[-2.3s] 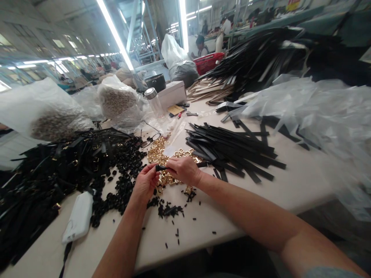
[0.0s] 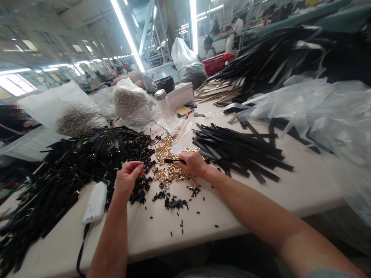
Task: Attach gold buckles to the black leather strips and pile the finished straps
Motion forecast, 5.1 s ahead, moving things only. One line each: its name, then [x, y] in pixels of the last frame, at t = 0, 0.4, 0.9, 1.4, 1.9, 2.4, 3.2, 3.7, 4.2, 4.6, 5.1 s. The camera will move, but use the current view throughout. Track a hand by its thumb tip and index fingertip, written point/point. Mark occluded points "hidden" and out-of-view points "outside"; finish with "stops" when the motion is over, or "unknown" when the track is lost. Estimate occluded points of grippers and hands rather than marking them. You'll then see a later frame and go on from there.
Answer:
gold buckle: hidden hidden hidden hidden hidden hidden hidden [166, 170] [163, 161] stops
left hand: [144, 167]/[143, 165] [143, 182]/[143, 179] [147, 179]/[148, 179] [149, 177]/[148, 176] [153, 174]/[150, 176] [164, 160]/[162, 161] [166, 172]/[164, 172] [169, 171]/[169, 172] [163, 161]/[160, 159] stops

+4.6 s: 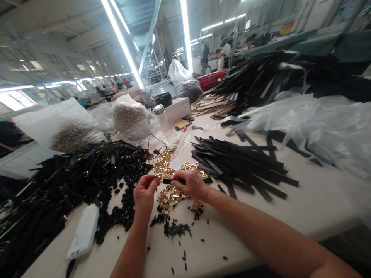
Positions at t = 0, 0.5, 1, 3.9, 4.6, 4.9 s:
gold buckle: [159, 179] [159, 178] [154, 177] [171, 182] [162, 180] [171, 183]
left hand: [159, 178]/[156, 177] [159, 179]/[157, 179] [154, 177]/[151, 178] [171, 187]/[167, 181] [163, 181]/[161, 180] [171, 184]/[169, 182]

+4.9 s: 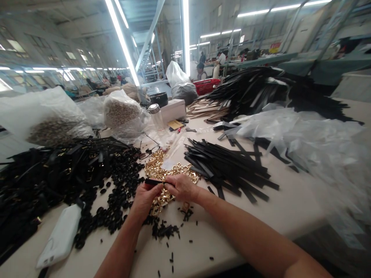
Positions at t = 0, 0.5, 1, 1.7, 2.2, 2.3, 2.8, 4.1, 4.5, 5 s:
black leather strip: [161, 182] [161, 181] [161, 180] [162, 180] [162, 188] [162, 188] [161, 178] [161, 159] [157, 163] [153, 173]
left hand: [162, 184]/[161, 182] [159, 180]/[157, 178] [160, 182]/[160, 182] [159, 182]/[163, 177] [161, 190]/[160, 188] [161, 190]/[160, 189] [159, 185]/[159, 187] [128, 178]/[127, 178] [126, 205]/[125, 206] [133, 210]/[134, 212]
right hand: [165, 186]/[168, 190] [163, 185]/[163, 185] [163, 183]/[167, 185] [165, 181]/[169, 186] [163, 188]/[170, 192] [164, 184]/[171, 190] [166, 177]/[167, 176] [167, 173]/[167, 177] [163, 180]/[165, 184] [159, 188]/[162, 192]

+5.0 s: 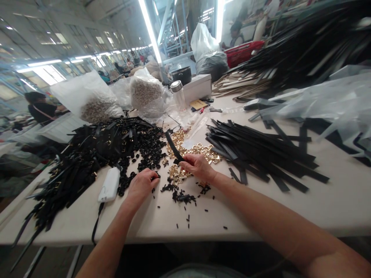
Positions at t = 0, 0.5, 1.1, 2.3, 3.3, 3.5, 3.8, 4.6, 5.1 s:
small black keeper loop: [158, 176] [178, 157] [174, 158] [180, 159] [182, 159] [183, 159] [182, 158] [182, 159] [185, 160]
left hand: [157, 178]/[158, 180] [177, 157]/[176, 154] [176, 157]/[176, 156] [179, 160]/[177, 158] [181, 162]/[180, 158] [182, 163]/[182, 159] [180, 162]/[178, 160] [180, 161]/[179, 159] [183, 163]/[184, 161]

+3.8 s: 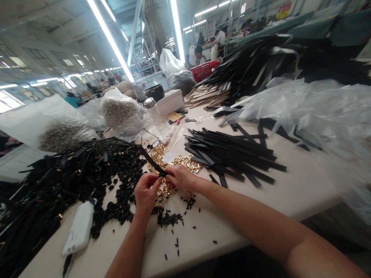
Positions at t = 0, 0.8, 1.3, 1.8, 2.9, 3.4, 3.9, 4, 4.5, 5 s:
black leather strip: [154, 164] [153, 165] [155, 164] [155, 164] [149, 173] [147, 173] [148, 177] [148, 175] [140, 174] hidden
left hand: [161, 179]/[159, 177] [161, 178]/[160, 176] [165, 180]/[165, 176] [157, 174]/[156, 172] [154, 176]/[155, 172] [159, 177]/[160, 172] [163, 178]/[164, 176] [163, 177]/[165, 175] [145, 171]/[151, 168] [36, 198]/[42, 195]
right hand: [166, 177]/[164, 180] [166, 179]/[164, 181] [168, 182]/[164, 182] [164, 174]/[166, 178] [162, 179]/[162, 183] [165, 177]/[164, 182] [166, 180]/[159, 180] [164, 180]/[155, 177] [168, 168]/[168, 167] [170, 171]/[171, 168]

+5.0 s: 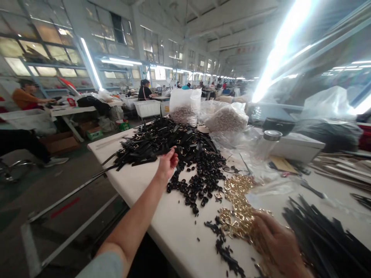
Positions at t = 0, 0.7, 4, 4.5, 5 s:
left hand: [173, 146]/[174, 146] [235, 205]/[240, 200] [236, 215]/[240, 218] [232, 226]/[239, 227] unknown

